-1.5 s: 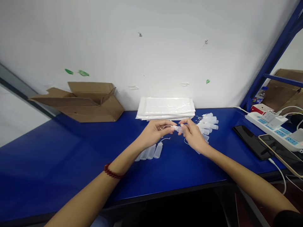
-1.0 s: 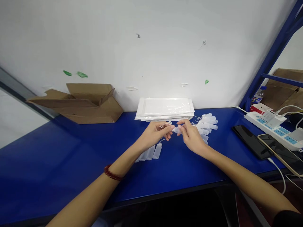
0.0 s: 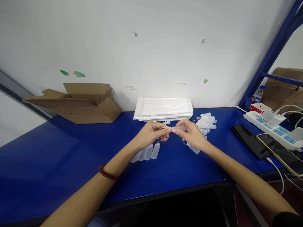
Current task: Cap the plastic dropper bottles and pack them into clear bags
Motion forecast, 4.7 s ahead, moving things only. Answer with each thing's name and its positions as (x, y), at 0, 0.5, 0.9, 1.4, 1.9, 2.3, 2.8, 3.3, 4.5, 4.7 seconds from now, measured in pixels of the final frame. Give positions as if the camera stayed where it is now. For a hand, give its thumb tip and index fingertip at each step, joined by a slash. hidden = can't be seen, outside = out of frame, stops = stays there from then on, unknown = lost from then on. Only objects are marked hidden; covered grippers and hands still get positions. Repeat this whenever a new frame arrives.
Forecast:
translucent plastic dropper bottle: (179, 129) (176, 126) (175, 128) (176, 128) (178, 128) (200, 110) (201, 119) hidden hidden hidden
translucent plastic dropper bottle: (155, 151) (155, 151) (155, 151) (155, 151) (155, 151) (155, 151) (155, 151) (155, 151) (174, 135) (176, 131)
small white bottle cap: (172, 129) (170, 127) (170, 129) (171, 130) (174, 130) (194, 111) hidden hidden hidden hidden
small white bottle cap: hidden hidden hidden hidden hidden hidden hidden (160, 129) (169, 127) (169, 126)
left hand: (174, 131)/(171, 136) (174, 130)/(173, 132) (173, 130)/(171, 136) (175, 130)/(173, 136) (174, 132)/(173, 134) (164, 125)/(167, 125) (157, 128)/(165, 126) (160, 130)/(162, 132) (170, 127)/(169, 124) (171, 127)/(169, 124)
right hand: (173, 128)/(176, 127) (177, 125)/(176, 125) (176, 126)/(176, 129) (176, 126)/(176, 127) (178, 122)/(181, 129) (197, 109)/(196, 108) (200, 118)/(199, 118) (164, 141)/(166, 147) (172, 137)/(177, 142) (174, 133)/(178, 134)

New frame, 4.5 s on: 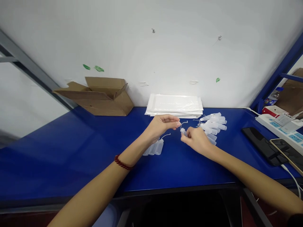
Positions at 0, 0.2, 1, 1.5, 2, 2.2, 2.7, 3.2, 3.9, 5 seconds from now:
translucent plastic dropper bottle: (184, 133) (186, 129) (184, 130) (186, 131) (183, 132) (184, 127) (187, 127) (188, 127) (188, 128) (192, 130)
small white bottle cap: (180, 124) (181, 123) (180, 125) (180, 126) (178, 124) (179, 121) (181, 123) (181, 124) (180, 125) (184, 129)
left hand: (182, 125)/(180, 122) (183, 124)/(180, 121) (183, 126)/(180, 123) (186, 127)/(181, 124) (180, 125)/(180, 117) (179, 119)/(177, 120) (182, 121)/(172, 132) (183, 123)/(180, 131) (185, 127)/(182, 130) (189, 129)/(181, 139)
right hand: (182, 134)/(186, 140) (184, 130)/(187, 132) (183, 132)/(185, 132) (181, 132)/(184, 133) (177, 132)/(181, 131) (178, 130)/(184, 128) (182, 130)/(183, 127) (182, 129)/(183, 127) (181, 129)/(187, 131) (182, 123)/(192, 130)

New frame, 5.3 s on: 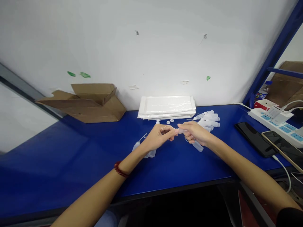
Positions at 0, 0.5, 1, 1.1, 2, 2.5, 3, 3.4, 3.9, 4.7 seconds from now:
translucent plastic dropper bottle: (182, 131) (182, 127) (184, 122) (186, 118) (199, 117) hidden hidden hidden hidden hidden
translucent plastic dropper bottle: (153, 153) (153, 153) (153, 153) (153, 153) (153, 153) (153, 153) (153, 153) (153, 153) (149, 151) (183, 120)
small white bottle cap: (177, 131) (177, 129) (178, 123) (180, 118) hidden hidden hidden hidden hidden hidden
small white bottle cap: (168, 122) (168, 122) (168, 122) (168, 122) (168, 121) (166, 124) (165, 127) (163, 128) (162, 129) (173, 128)
left hand: (180, 130)/(173, 141) (179, 128)/(174, 138) (175, 125)/(175, 125) (171, 124)/(172, 122) (160, 127)/(171, 124) (162, 124)/(168, 125) (164, 126)/(169, 126) (164, 130)/(169, 129) (165, 129)/(164, 130) (178, 128)/(175, 130)
right hand: (176, 124)/(187, 129) (175, 121)/(187, 126) (180, 117)/(189, 121) (184, 115)/(189, 118) (195, 118)/(195, 119) (196, 115)/(195, 117) (194, 116)/(192, 118) (152, 146)/(156, 140) (150, 159)/(154, 144) (184, 125)/(181, 116)

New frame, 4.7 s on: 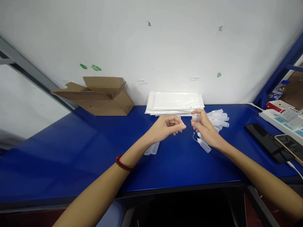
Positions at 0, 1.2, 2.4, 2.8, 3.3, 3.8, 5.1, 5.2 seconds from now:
translucent plastic dropper bottle: (196, 118) (190, 122) (189, 128) stops
left hand: (187, 126)/(183, 127) (188, 123)/(188, 122) (191, 132)/(184, 129) (190, 131)/(186, 128) (186, 130)/(183, 127) (186, 124)/(185, 122) (186, 125)/(185, 129) (186, 125)/(185, 129)
right hand: (193, 123)/(190, 114) (193, 127)/(186, 125) (185, 132)/(185, 132) (188, 130)/(185, 128) (191, 131)/(183, 127) (187, 130)/(182, 123) (185, 127)/(186, 125) (184, 127)/(187, 125)

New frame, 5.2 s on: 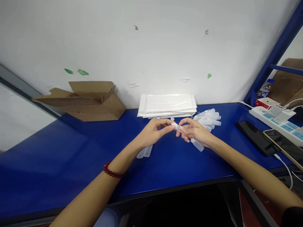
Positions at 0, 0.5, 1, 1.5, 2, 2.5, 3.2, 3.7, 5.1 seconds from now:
translucent plastic dropper bottle: (181, 129) (180, 130) (180, 125) (183, 127) (182, 122) (181, 124) (182, 127) (199, 111) hidden
small white bottle cap: (174, 125) (175, 128) (173, 124) (177, 126) (176, 122) (175, 123) (176, 127) (193, 110) hidden
small white bottle cap: hidden (173, 119) (173, 119) (173, 119) (173, 119) (173, 119) (173, 119) (173, 119) (165, 120)
left hand: (178, 126)/(178, 130) (177, 125)/(174, 135) (175, 121)/(173, 131) (179, 126)/(177, 130) (180, 128)/(172, 138) (174, 117)/(172, 129) (179, 127)/(176, 133) (169, 122)/(172, 120) (165, 122)/(167, 119)
right hand: (176, 128)/(179, 126) (176, 128)/(180, 124) (178, 126)/(177, 124) (178, 119)/(189, 127) (181, 119)/(184, 126) (181, 118)/(189, 128) (180, 119)/(182, 132) (193, 109)/(193, 112) (166, 140)/(167, 143)

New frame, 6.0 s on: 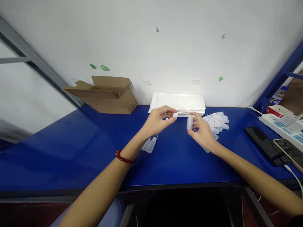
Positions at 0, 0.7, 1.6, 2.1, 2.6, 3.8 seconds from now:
translucent plastic dropper bottle: (190, 123) (198, 122) (192, 126) (193, 128) (193, 130) (195, 127)
small white bottle cap: (175, 115) (187, 124) (189, 125) (188, 126) (187, 129) (188, 127)
left hand: (178, 118)/(177, 113) (187, 127)/(188, 123) (189, 126)/(188, 127) (188, 127)/(189, 125) (189, 129)/(188, 132) (190, 125)/(183, 134)
right hand: (190, 130)/(188, 113) (193, 125)/(190, 117) (191, 131)/(183, 121) (187, 131)/(190, 109) (187, 134)/(187, 112) (188, 126)/(188, 126)

